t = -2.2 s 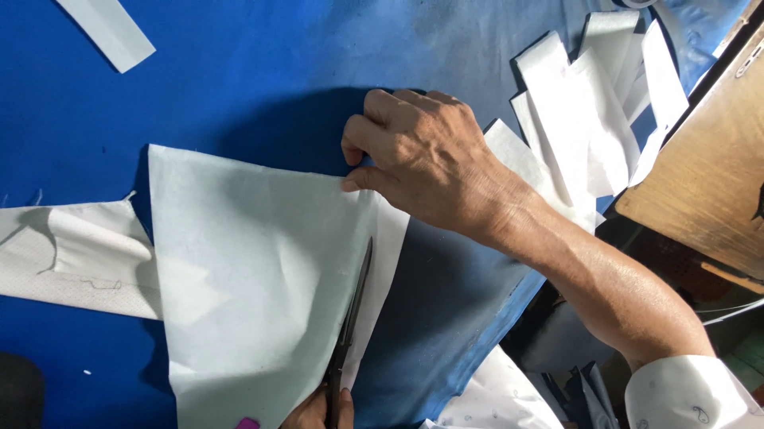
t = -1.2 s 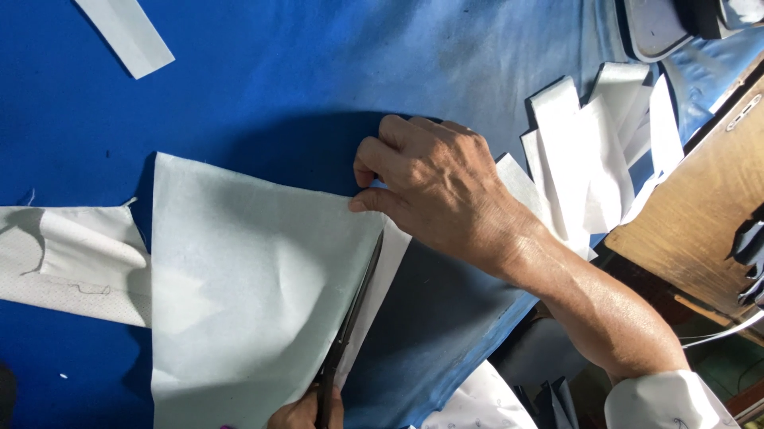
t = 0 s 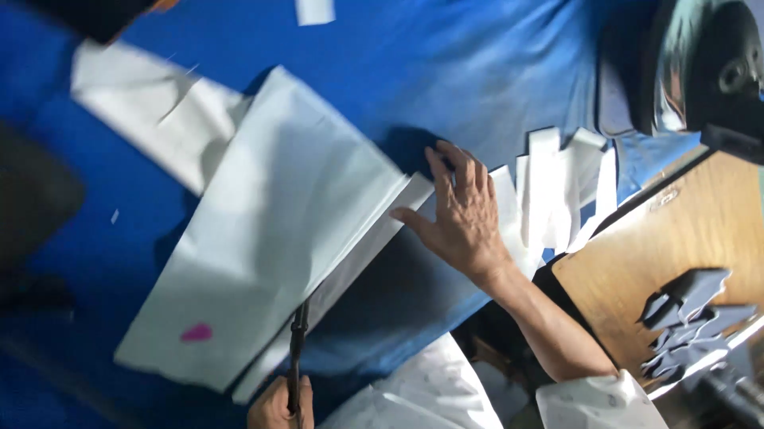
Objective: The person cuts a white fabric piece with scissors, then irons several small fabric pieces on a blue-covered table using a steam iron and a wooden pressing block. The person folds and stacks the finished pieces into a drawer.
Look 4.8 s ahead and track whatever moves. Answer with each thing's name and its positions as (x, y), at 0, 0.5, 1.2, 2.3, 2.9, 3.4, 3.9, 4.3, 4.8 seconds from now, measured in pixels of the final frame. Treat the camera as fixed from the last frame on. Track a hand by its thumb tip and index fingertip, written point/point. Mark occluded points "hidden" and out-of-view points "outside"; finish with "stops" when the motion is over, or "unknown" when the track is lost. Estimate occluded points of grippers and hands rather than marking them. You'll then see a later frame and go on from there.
large tailor's scissors: (296, 357) (354, 360) (392, 345) (433, 348) (473, 305) (476, 305) (474, 305) (413, 362) (265, 379)
long white fabric strip: (334, 286) (329, 345) (350, 343) (392, 317) (393, 323) (394, 322) (393, 322) (388, 404) (350, 380)
left hand: (304, 377)/(297, 408) outside (402, 414)/(409, 419) (434, 413)/(432, 405) (488, 364)/(494, 378) (488, 360)/(495, 362) (484, 365)/(489, 376) (424, 414)/(433, 416) outside
right hand: (389, 211)/(431, 149) (442, 264)/(458, 230) (459, 266)/(489, 253) (471, 258)/(485, 241) (468, 267)/(481, 251) (467, 269)/(481, 253) (470, 268)/(480, 250) (438, 354)/(431, 335) (381, 334)/(356, 294)

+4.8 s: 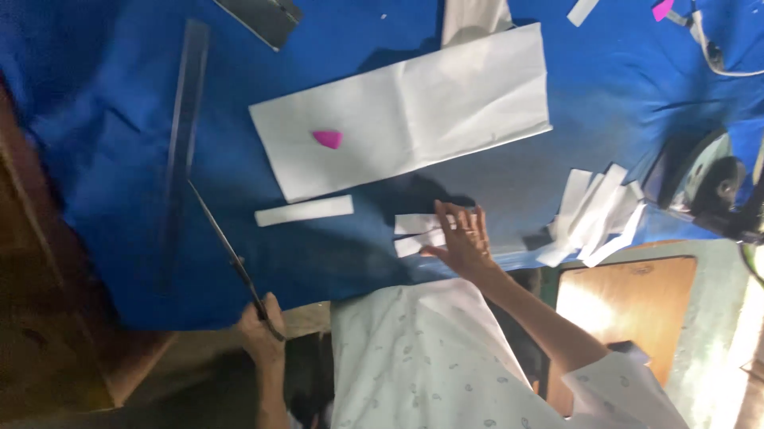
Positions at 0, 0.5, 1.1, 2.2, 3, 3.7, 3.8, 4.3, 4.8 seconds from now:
large tailor's scissors: (239, 265) (104, 156) hidden hidden (111, 166) stops
long white fabric strip: (418, 243) (303, 244) (392, 191) hidden hidden hidden hidden hidden hidden
short creased white fabric strip: (418, 223) (365, 217) hidden hidden hidden hidden hidden hidden hidden
bunch of white fabric strips: (594, 214) (594, 214) (594, 214) (551, 211) (600, 225) (529, 332) (526, 333) (339, 341) (340, 340)
pink tailor's chalk: (328, 139) (328, 139) (328, 139) (232, 89) (246, 92) stops
wooden drawer: hidden hidden hidden hidden hidden (346, 307) (348, 314) (358, 316) (357, 322)
left hand: (270, 296)/(278, 312) (122, 199)/(119, 223) (194, 186)/(194, 183) (230, 90)/(223, 86) (298, 315)/(307, 319) (324, 306)/(331, 316) (321, 303)/(329, 315) (327, 316)/(339, 307) (326, 365)/(331, 374)
right hand: (421, 251)/(438, 201) (315, 247)/(314, 234) (387, 222)/(388, 218) (505, 225)/(588, 202) (573, 226)/(578, 219) (509, 324)/(512, 323) (509, 325)/(515, 324) (363, 333)/(350, 315) (354, 358)/(366, 307)

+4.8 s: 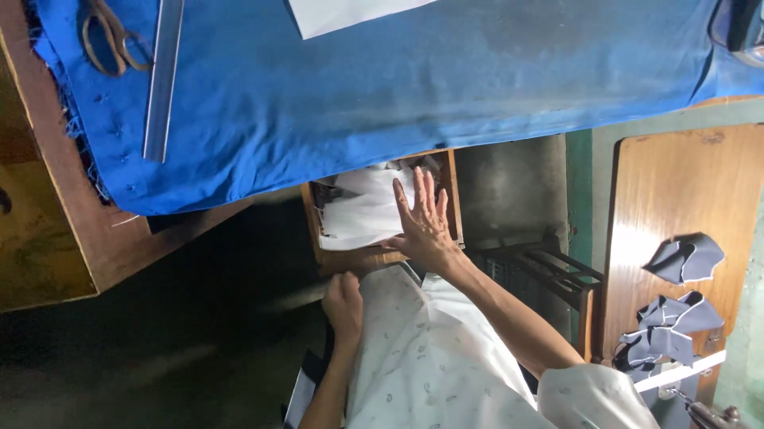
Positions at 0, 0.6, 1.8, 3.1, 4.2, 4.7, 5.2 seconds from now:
large white fabric sheet: (352, 12) (352, 12) outside outside hidden hidden hidden
bunch of white fabric strips: (368, 209) (396, 202) hidden hidden hidden hidden hidden
clear plastic ruler: (162, 74) (162, 74) (162, 74) (162, 74) (162, 74) (162, 74) (176, 41)
left hand: (348, 274)/(354, 286) (380, 210)/(387, 203) outside outside/(394, 9) (324, 96)/(319, 69) (341, 93)/(337, 67) outside
right hand: (382, 250)/(395, 180) (454, 276)/(449, 268) outside (454, 1)/(451, 11) unknown

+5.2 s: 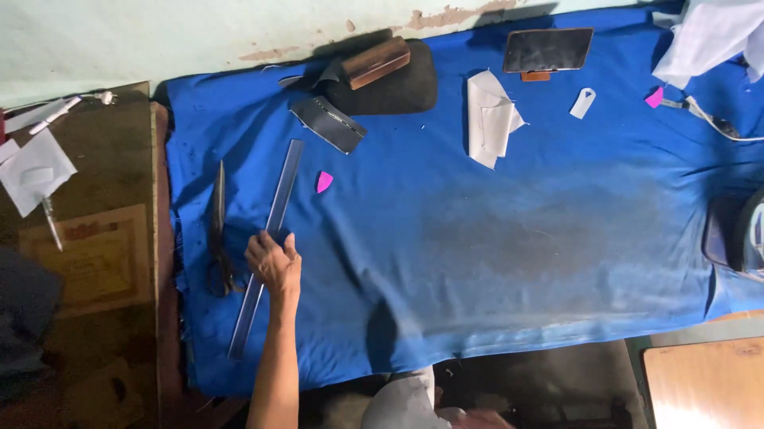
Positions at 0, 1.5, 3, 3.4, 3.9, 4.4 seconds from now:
pink tailor's chalk: (323, 181) hidden (470, 391) (470, 373) (532, 315) (529, 297)
clear plastic ruler: (266, 244) (270, 170) hidden hidden (494, 238) (304, 318)
left hand: (288, 238)/(265, 235) (252, 229)/(255, 224) (546, 220)/(565, 211) (430, 255)/(441, 247) (472, 325)/(476, 289) (343, 394)/(333, 378)
right hand: (451, 412)/(444, 426) (281, 387)/(286, 396) (452, 399)/(432, 391) (450, 384)/(435, 383) (543, 312)/(535, 318) (533, 287)/(529, 288)

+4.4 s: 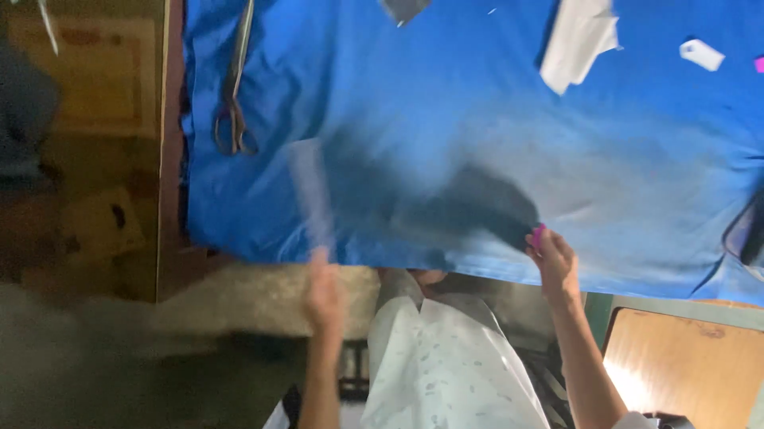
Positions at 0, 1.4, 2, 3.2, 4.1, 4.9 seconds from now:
pink tailor's chalk: (538, 236) (561, 152) (691, 128) outside stops
clear plastic ruler: (312, 197) hidden hidden hidden (93, 29) (93, 29)
dark fabric piece with lettered edge: (406, 10) (406, 10) outside (458, 122) (504, 133) (525, 60)
left hand: (335, 274)/(328, 259) (179, 23)/(183, 15) (327, 6)/outside (426, 119)/(409, 108) outside (434, 81)/(435, 84)
right hand: (543, 228)/(537, 229) (568, 150)/(562, 154) (696, 127)/(694, 126) (537, 67)/(537, 72) (530, 142)/(556, 145) (480, 104)/(481, 101)

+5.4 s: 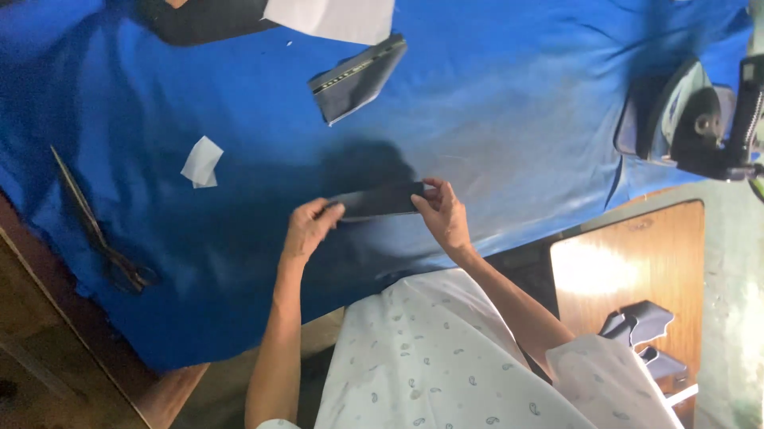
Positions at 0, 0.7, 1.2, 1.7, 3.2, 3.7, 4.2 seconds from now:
small white interfacing piece: (202, 162) (202, 162) (202, 162) (202, 162) (193, 174) (283, 250) (305, 248)
steam iron: (710, 122) (711, 131) (483, 187) (355, 201) (323, 203) (327, 247) (327, 247)
left hand: (342, 208)/(337, 219) (358, 238)/(348, 218) (246, 229)/(240, 216) (217, 229)/(211, 215) (191, 180)/(193, 183) (266, 263)/(258, 228) (250, 271)/(244, 243)
right hand: (414, 198)/(429, 182) (733, 73)/(726, 100) (471, 195)/(483, 180) (372, 235)/(356, 175) (331, 227)/(341, 209) (319, 231)/(277, 240) (362, 202)/(354, 203)

